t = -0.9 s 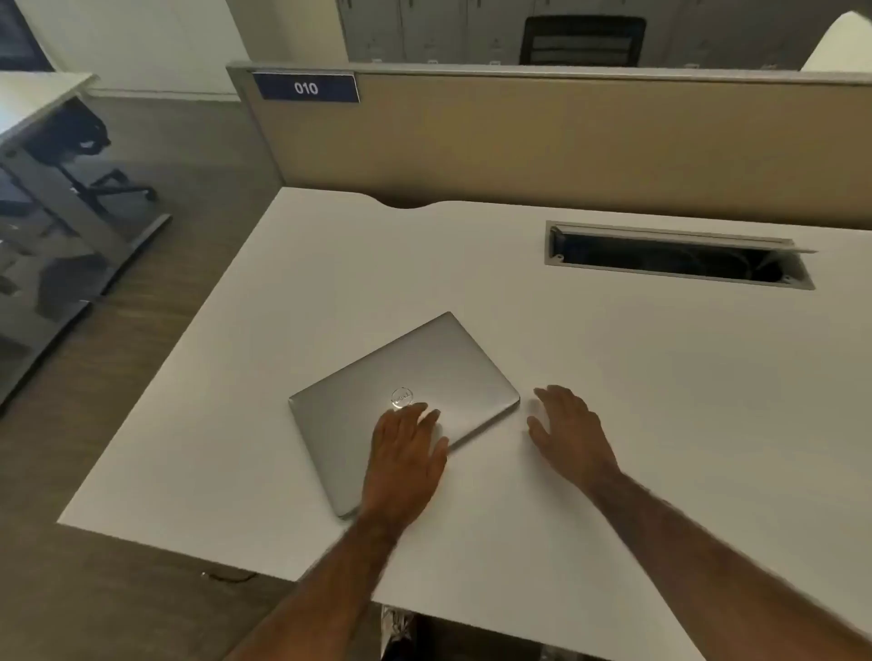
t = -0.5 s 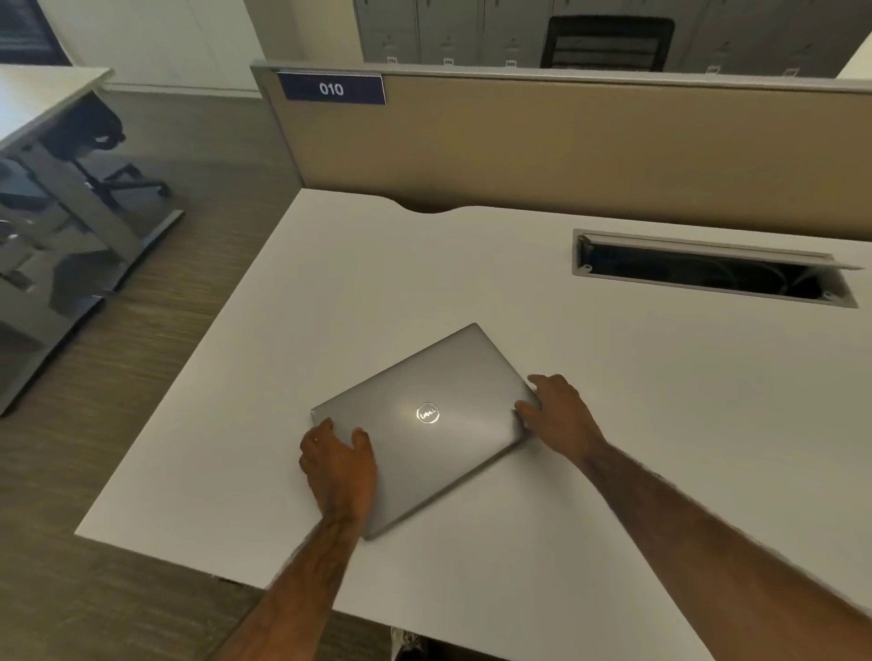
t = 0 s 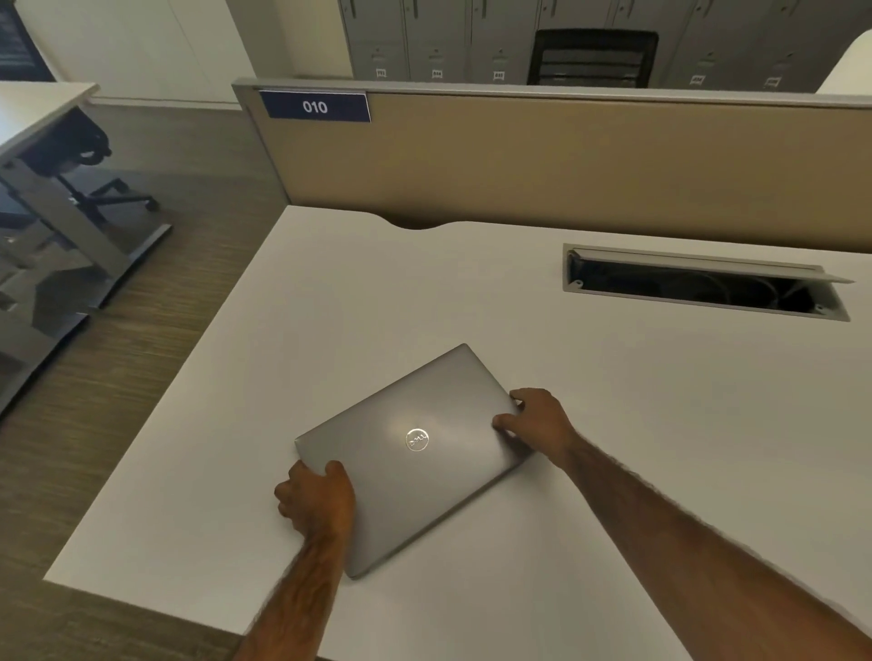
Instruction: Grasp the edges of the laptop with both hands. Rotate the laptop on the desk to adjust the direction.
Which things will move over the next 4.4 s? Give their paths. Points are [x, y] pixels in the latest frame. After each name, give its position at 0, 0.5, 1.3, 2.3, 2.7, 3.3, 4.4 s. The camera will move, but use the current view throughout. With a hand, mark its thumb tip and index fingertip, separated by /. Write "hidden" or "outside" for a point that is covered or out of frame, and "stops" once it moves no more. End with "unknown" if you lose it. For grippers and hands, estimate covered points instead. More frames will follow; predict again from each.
silver Dell laptop: [416, 444] [460, 438] [634, 429] [634, 431] [638, 431] [647, 430] [656, 430]
left hand: [330, 469]/[306, 472] [371, 454]/[346, 454] [542, 457]/[507, 451] [561, 427]/[531, 395] [591, 398]/[570, 386] [598, 401]/[573, 393] [625, 458]/[595, 458]
right hand: [496, 422]/[509, 426] [540, 420]/[540, 396] [710, 406]/[699, 385] [704, 447]/[727, 462] [676, 465]/[668, 472] [693, 447]/[684, 453] [661, 391]/[655, 388]

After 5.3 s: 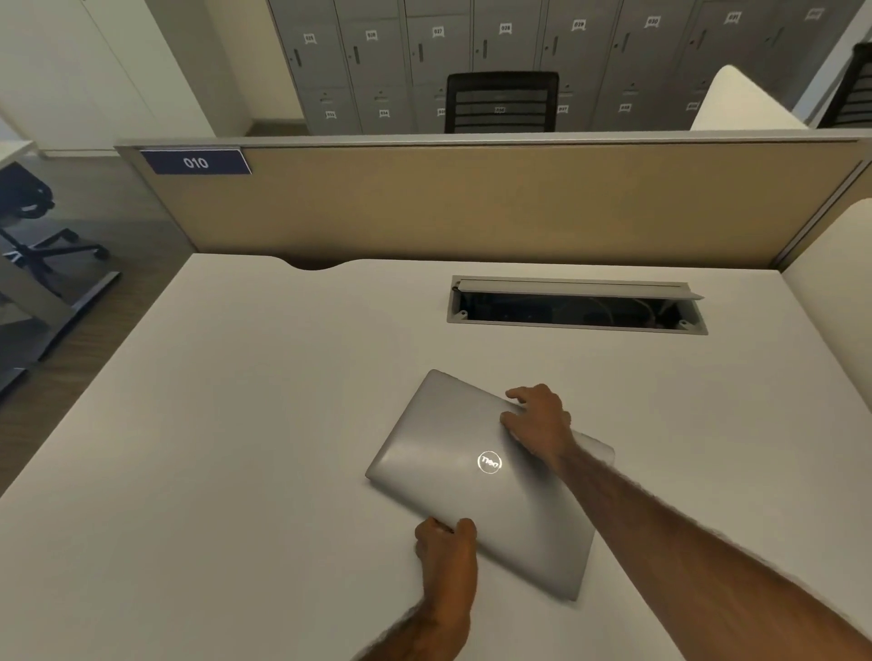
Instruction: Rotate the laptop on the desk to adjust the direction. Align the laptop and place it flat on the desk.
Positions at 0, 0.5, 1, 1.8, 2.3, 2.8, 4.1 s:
silver Dell laptop: [489, 467] [491, 468] [492, 467] [512, 451] stops
left hand: [472, 525]/[455, 526] [427, 443]/[396, 411] [422, 428]/[413, 428] [433, 444]/[422, 447] [441, 448]/[427, 444] [442, 455]/[423, 434] [492, 465]/[463, 425]
right hand: [505, 419]/[505, 401] [585, 507]/[620, 496] [579, 510]/[579, 505] [598, 454]/[596, 444] [608, 454]/[606, 438] [611, 455]/[606, 443] [520, 459]/[542, 439]

